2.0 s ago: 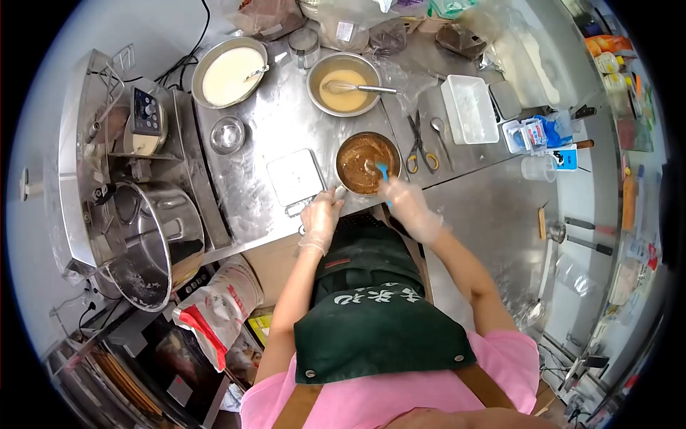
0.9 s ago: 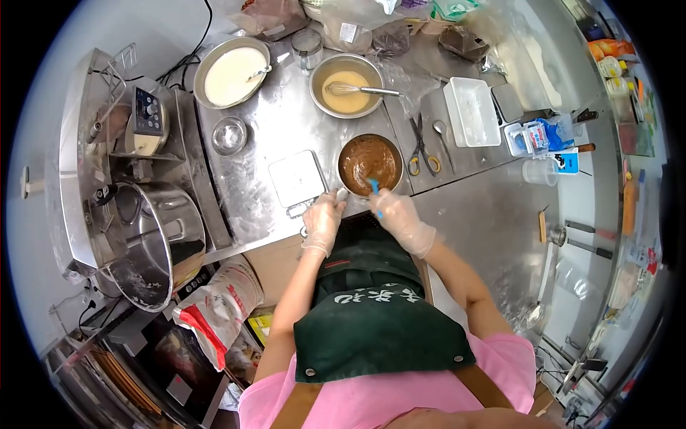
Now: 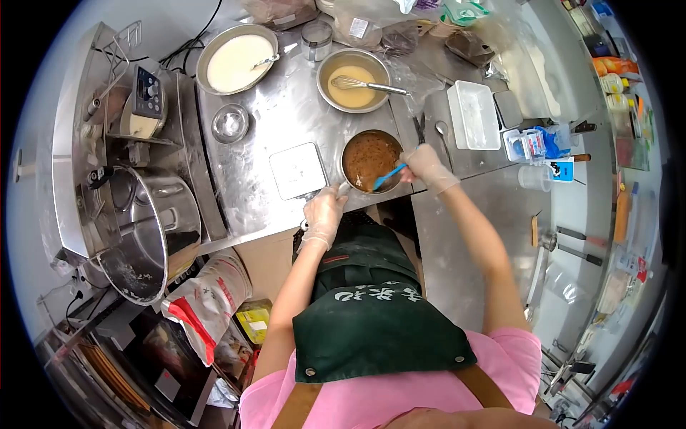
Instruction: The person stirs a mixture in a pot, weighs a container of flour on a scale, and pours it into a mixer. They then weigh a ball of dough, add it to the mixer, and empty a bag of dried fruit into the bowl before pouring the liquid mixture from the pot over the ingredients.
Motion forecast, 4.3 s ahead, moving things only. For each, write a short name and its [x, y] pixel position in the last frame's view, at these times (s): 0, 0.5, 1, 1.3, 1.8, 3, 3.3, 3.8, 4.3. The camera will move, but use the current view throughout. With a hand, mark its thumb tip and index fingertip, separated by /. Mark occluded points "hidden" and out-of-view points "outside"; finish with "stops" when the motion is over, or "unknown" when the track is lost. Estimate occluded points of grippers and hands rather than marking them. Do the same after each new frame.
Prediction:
blue spatula: [390, 175] [370, 189] [386, 166] [382, 167] [364, 159] [392, 148] [393, 148] [386, 163] [368, 183]
right hand: [400, 157]/[401, 167] [376, 204]/[373, 199] [386, 188]/[383, 186] [381, 175]/[379, 168] [385, 177]/[384, 173] [402, 151]/[402, 152] [400, 151]/[403, 152] [388, 179]/[389, 177] [376, 199]/[372, 199]

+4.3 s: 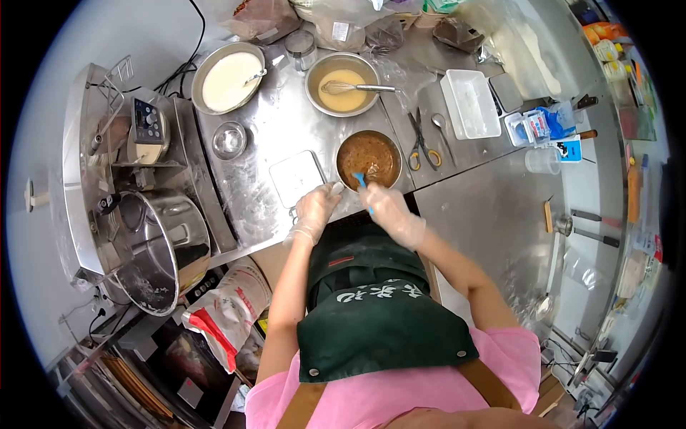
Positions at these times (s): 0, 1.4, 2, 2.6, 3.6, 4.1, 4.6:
blue spatula: [362, 184] [360, 147] [358, 155] [366, 168] [356, 185] [376, 173] [373, 173]
right hand: [372, 200]/[368, 200] [356, 147]/[360, 146] [364, 165]/[363, 164] [375, 185]/[371, 182] [365, 200]/[363, 201] [377, 191]/[375, 193] [376, 191]/[373, 191]

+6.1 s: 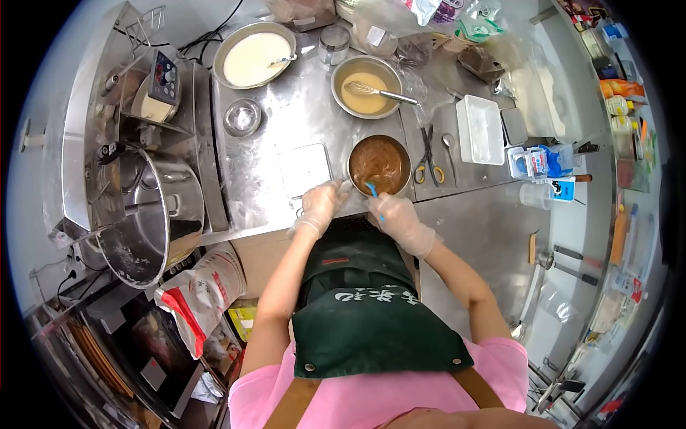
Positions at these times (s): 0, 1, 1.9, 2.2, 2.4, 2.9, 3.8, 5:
blue spatula: [374, 193] [384, 177] [386, 172] [380, 175] [371, 187] [372, 192] [399, 180] [370, 185]
right hand: [380, 205]/[379, 208] [401, 166]/[396, 173] [383, 185]/[386, 187] [381, 193]/[381, 195] [377, 201]/[377, 203] [376, 206]/[377, 210] [408, 166]/[409, 176] [378, 198]/[377, 198]

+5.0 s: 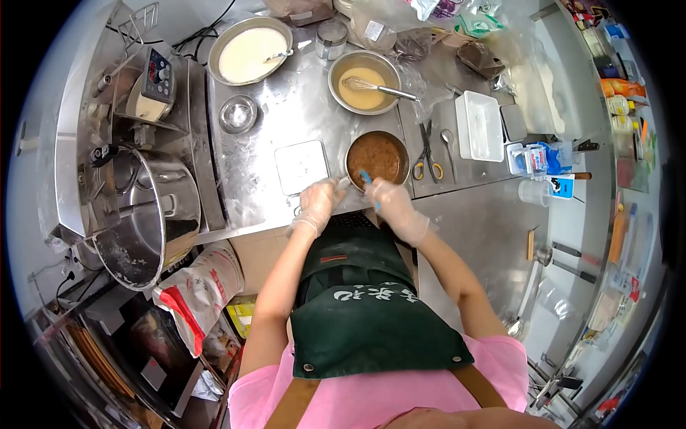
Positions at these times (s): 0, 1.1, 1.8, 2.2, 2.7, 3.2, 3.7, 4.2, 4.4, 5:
steel saucepan with brown mixture: [377, 162] [377, 163] [377, 163] [378, 163] [378, 161] [381, 158] [338, 135] [293, 93] stops
blue spatula: [369, 182] [400, 150] [383, 154] [372, 163] [387, 165] [392, 179] [367, 140] [316, 93] [317, 91] [312, 96]
white rectangular plastic container: [479, 127] [479, 127] [479, 127] [479, 127] [479, 127] [479, 127] [479, 127] [479, 127] [480, 129] [346, 159]
left hand: [344, 194]/[339, 183] [343, 193]/[340, 181] [347, 193]/[339, 182] [346, 194]/[339, 182] [348, 202]/[350, 201] [351, 206]/[358, 201] [307, 190]/[317, 185] [273, 135]/[279, 138] [273, 133]/[276, 136] [287, 171]/[279, 156]
right hand: [376, 196]/[376, 196] [409, 151]/[408, 152] [385, 165]/[385, 155] [379, 178]/[372, 171] [385, 178]/[385, 173] [404, 179]/[398, 177] [396, 158]/[407, 148] [482, 162]/[477, 166] [484, 155]/[478, 158] [393, 165]/[394, 165]

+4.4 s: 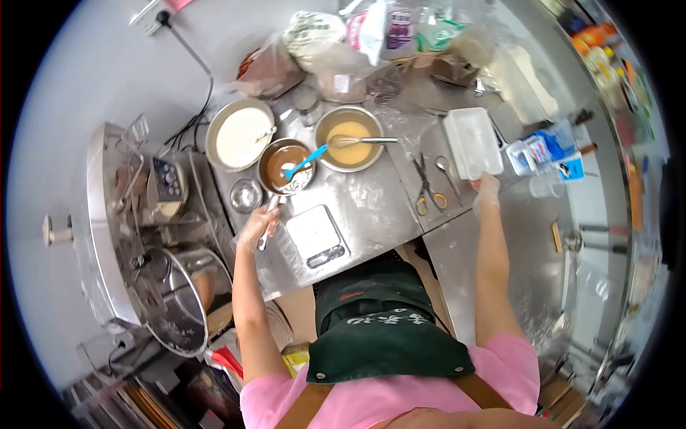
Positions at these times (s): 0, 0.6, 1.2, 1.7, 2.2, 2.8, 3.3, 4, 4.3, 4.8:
white rectangular plastic container: [473, 143] [344, 221] [315, 229] [330, 229] [325, 231] stops
white digital kitchen scale: [317, 236] [317, 236] [317, 236] [333, 263] stops
left hand: [277, 209]/[282, 210] [294, 245]/[287, 230] [261, 260]/[282, 248] [278, 261]/[302, 248] [281, 269]/[301, 253] [308, 362]/[315, 351] [352, 398]/[358, 392] [367, 332]/[372, 326] [360, 331]/[364, 324] [358, 333]/[362, 325]
right hand: [483, 168]/[478, 172] [389, 214]/[391, 213] [369, 220]/[368, 218] [361, 248]/[362, 238] [350, 241]/[357, 225] [378, 263]/[376, 257] [250, 369]/[251, 367] [256, 341]/[254, 336] [258, 330]/[256, 325] [260, 324]/[258, 320]

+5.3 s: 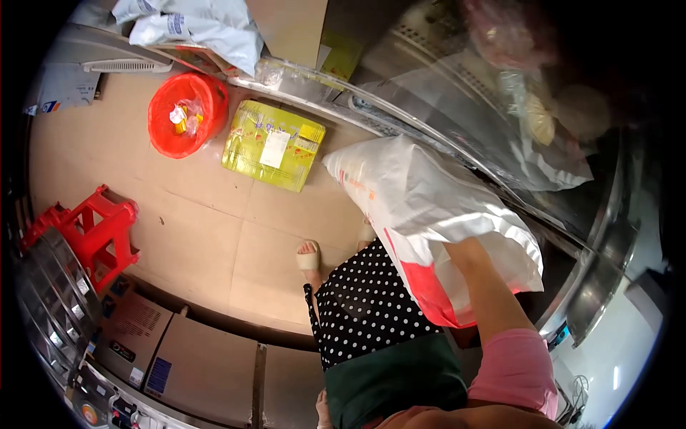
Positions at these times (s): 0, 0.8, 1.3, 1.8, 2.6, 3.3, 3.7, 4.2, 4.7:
small steel scoop bowl: hidden [447, 233] [466, 252] [520, 315] outside outside outside outside outside
left hand: [326, 382]/[329, 380] [309, 390]/[311, 385] [321, 388]/[323, 382] [303, 384]/[303, 377] [257, 370]/[251, 355] [322, 401]/[316, 396] [317, 395]/[309, 386] [322, 396]/[315, 386] [271, 376]/[266, 363]
right hand: [422, 225]/[427, 225] [452, 229]/[449, 220] [464, 240]/[455, 241] [502, 276]/[485, 265] outside outside outside outside outside/[449, 428]

